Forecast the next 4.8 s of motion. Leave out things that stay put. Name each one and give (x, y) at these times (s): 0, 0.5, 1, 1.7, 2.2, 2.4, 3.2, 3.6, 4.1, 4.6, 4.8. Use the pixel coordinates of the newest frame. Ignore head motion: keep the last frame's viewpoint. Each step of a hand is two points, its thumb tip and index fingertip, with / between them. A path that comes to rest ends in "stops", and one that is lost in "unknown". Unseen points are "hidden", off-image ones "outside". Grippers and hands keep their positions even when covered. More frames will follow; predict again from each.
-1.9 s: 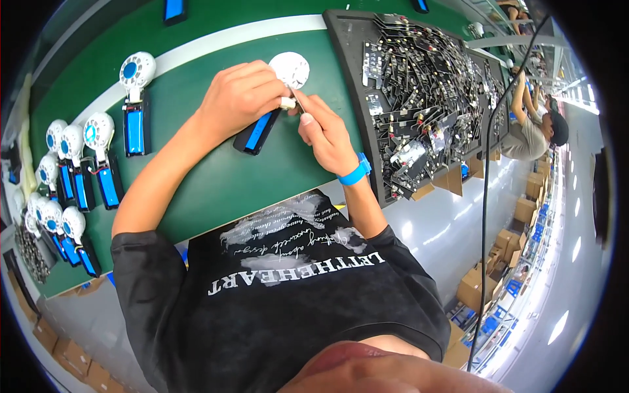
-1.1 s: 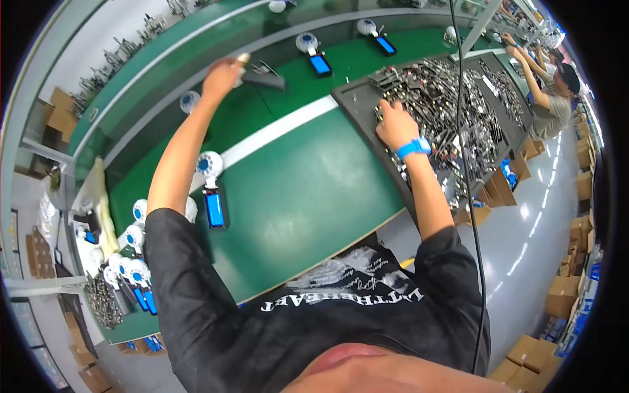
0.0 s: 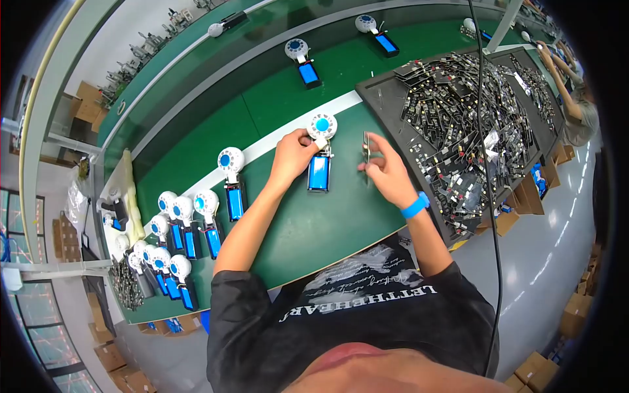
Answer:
white handheld fan with blue battery: (319, 151) (324, 150) (326, 163) (327, 176) (327, 181) (326, 191) (254, 18) hidden hidden hidden hidden
black circuit board: (367, 157) (343, 158) (344, 156) (342, 165) (340, 169) (337, 178) hidden hidden hidden hidden hidden
white handheld fan with blue battery: (303, 63) (303, 63) (303, 63) (303, 63) (303, 63) (303, 63) (217, 120) (305, 150) (315, 160) stops
black circuit board: hidden hidden hidden hidden hidden hidden hidden (374, 137) (362, 169) (347, 161) (346, 161)
left hand: (322, 147)/(308, 135) (315, 144)/(312, 141) (327, 152)/(326, 147) (327, 163)/(324, 160) (329, 169)/(322, 163) (334, 167)/(328, 148) (225, 103)/(201, 100) (321, 139)/(303, 108) (315, 146)/(315, 143) (316, 152)/(318, 143) (319, 149)/(321, 140)
right hand: (366, 171)/(364, 141) (342, 167)/(342, 136) (346, 172)/(339, 144) (348, 177)/(337, 152) (350, 178)/(334, 159) (346, 185)/(330, 175) (402, 108)/(403, 105) (375, 160)/(373, 140) (373, 177)/(363, 159) (344, 159)/(338, 149) (346, 159)/(339, 150)

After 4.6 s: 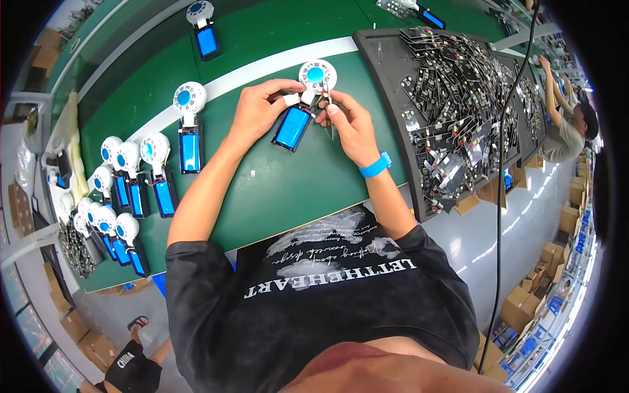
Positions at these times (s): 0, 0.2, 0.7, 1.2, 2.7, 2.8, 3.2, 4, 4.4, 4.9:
white handheld fan with blue battery: (304, 105) (304, 107) (307, 106) (309, 116) outside outside outside outside hidden hidden
white handheld fan with blue battery: (203, 29) (203, 29) (203, 29) (203, 29) (203, 29) (203, 29) (104, 95) (305, 99) (307, 104) (307, 112)
black circuit board: hidden hidden hidden hidden hidden hidden hidden (336, 107) (331, 132) (330, 122)
left hand: (293, 95)/(297, 85) (298, 92)/(302, 82) (297, 98)/(301, 89) (304, 103)/(304, 99) outside (137, 10)/(132, 14) (121, 84)/(110, 92) (289, 90)/(293, 81) (300, 105)/(303, 95) (303, 104)/(305, 101)
right hand: (326, 107)/(319, 95) (329, 108)/(320, 97) (331, 108)/(322, 97) (328, 114)/(322, 93) (409, 112)/(418, 87) (408, 113)/(418, 89) (406, 106)/(410, 93) (339, 132)/(330, 118) (349, 143)/(338, 123) (330, 124)/(327, 101)

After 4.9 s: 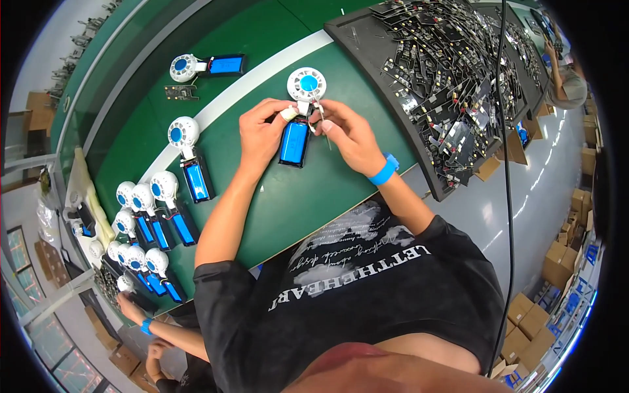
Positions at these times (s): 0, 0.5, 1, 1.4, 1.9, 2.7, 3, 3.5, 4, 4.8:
white handheld fan with blue battery: (300, 116) (300, 124) (299, 133) (298, 134) (303, 134) (307, 136) (307, 136) (307, 139) (134, 36) (134, 36)
black circuit board: (322, 122) (312, 121) (316, 123) (318, 128) (326, 129) (334, 129) (332, 125) (336, 143) hidden hidden
white handheld fan with blue battery: (206, 67) (206, 67) (206, 67) (206, 67) (206, 67) (206, 67) (206, 67) (206, 67) (206, 67) (93, 70)
black circuit board: (180, 92) (180, 92) (180, 92) (180, 92) (180, 92) (180, 92) hidden hidden hidden (116, 73)
left hand: (292, 110)/(293, 107) (300, 121)/(299, 118) (302, 126)/(298, 126) (304, 128)/(296, 129) (309, 128)/(305, 128) (315, 128)/(316, 125) (313, 129)/(316, 122) (311, 134)/(316, 110) (100, 101)/(94, 104) (101, 79)/(98, 80)
right hand: (323, 124)/(314, 101) (319, 131)/(309, 106) (326, 135)/(312, 111) (325, 141)/(312, 116) (333, 139)/(322, 115) (339, 140)/(328, 116) (344, 142)/(330, 120) (338, 147)/(319, 126) (374, 150)/(364, 120) (410, 126)/(405, 103)

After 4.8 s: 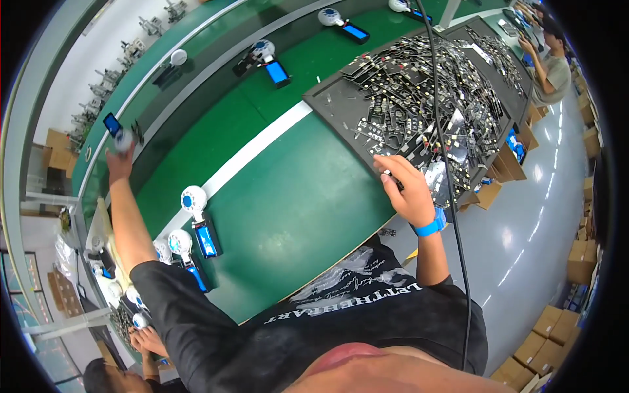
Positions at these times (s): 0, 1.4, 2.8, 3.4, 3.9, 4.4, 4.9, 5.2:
white handheld fan with blue battery: (200, 220) (210, 206) (272, 181) (275, 192) (278, 194) (281, 201) (291, 207) (273, 163)
black circuit board: hidden hidden (321, 199) (305, 181) (298, 179) (305, 187) (317, 187) (295, 170)
left hand: (124, 137)/(121, 137) (216, 192)/(207, 169) (269, 172)/(268, 163) (276, 177)/(279, 169) (282, 182)/(280, 179) (285, 184)/(282, 184) (302, 183)/(298, 175) (270, 141)/(257, 142)
right hand: (387, 178)/(378, 157) (384, 124)/(363, 112) (325, 209)/(320, 181) (308, 190)/(299, 161) (310, 195)/(296, 171) (315, 200)/(296, 176) (334, 198)/(312, 184) (410, 169)/(390, 143)

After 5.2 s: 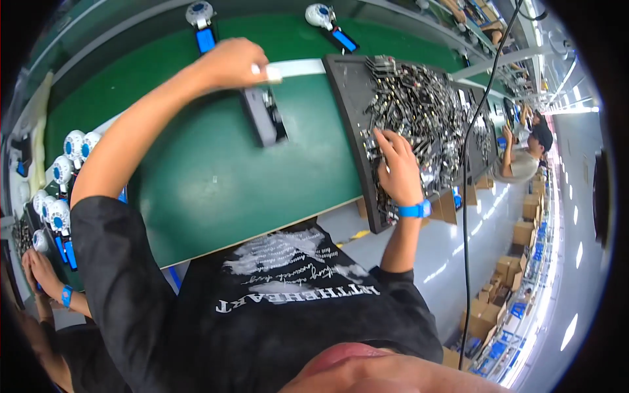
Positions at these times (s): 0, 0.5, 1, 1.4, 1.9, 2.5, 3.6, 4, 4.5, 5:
white handheld fan with blue battery: (258, 100) outside hidden hidden hidden hidden hidden hidden hidden hidden
white handheld fan with blue battery: (202, 28) (183, 34) (258, 105) (265, 112) (274, 125) (276, 136) (272, 146) (278, 153) outside hidden
black circuit board: hidden hidden (373, 137) (302, 157) (305, 130) (296, 135) (291, 142) (306, 156) hidden hidden
white handheld fan with blue battery: (330, 28) (330, 28) (330, 28) (330, 28) (330, 28) (330, 28) (330, 28) (330, 28) (330, 28) outside
left hand: (269, 77)/(251, 73) (199, 24)/(170, 23) (266, 95)/(252, 68) (255, 112)/(260, 97) (273, 115)/(275, 109) (275, 132)/(275, 126) (282, 143)/(278, 139) (291, 152)/(291, 125) outside/(148, 4) (106, 21)/(119, 33)
right hand: (384, 162)/(379, 133) (384, 156)/(382, 141) (376, 134)/(380, 123) (304, 170)/(316, 137) (299, 142)/(299, 123) (295, 146)/(296, 120) (305, 165)/(291, 128) (304, 172)/(292, 138) (317, 164)/(322, 136) (313, 164)/(311, 142)

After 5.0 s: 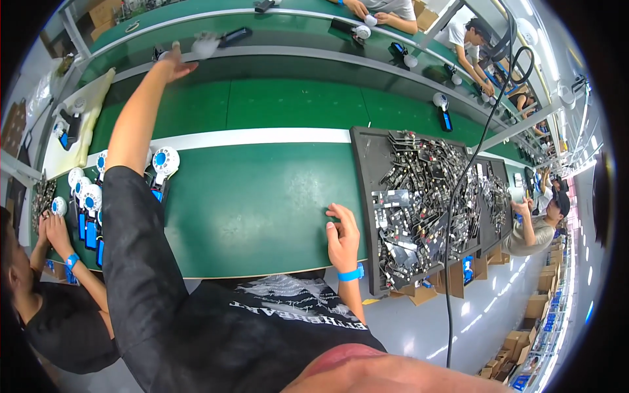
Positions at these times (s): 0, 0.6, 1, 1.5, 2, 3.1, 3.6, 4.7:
white handheld fan with blue battery: (162, 174) (180, 188) (272, 176) (317, 178) (311, 173) (303, 191) (295, 195) (308, 179)
black circuit board: hidden hidden (380, 191) (329, 194) (325, 190) (319, 193) (314, 197) (307, 178)
left hand: (180, 45)/(189, 61) (182, 178)/(183, 155) (268, 160)/(276, 133) (308, 171)/(313, 158) (310, 177)/(317, 172) (304, 189)/(303, 185) (303, 192)/(302, 188) (297, 149)/(300, 144)
right hand: (330, 224)/(332, 204) (385, 223)/(388, 199) (390, 199)/(386, 178) (328, 193)/(335, 175) (321, 190)/(334, 171) (318, 206)/(324, 176) (314, 213)/(316, 180) (392, 251)/(402, 224)

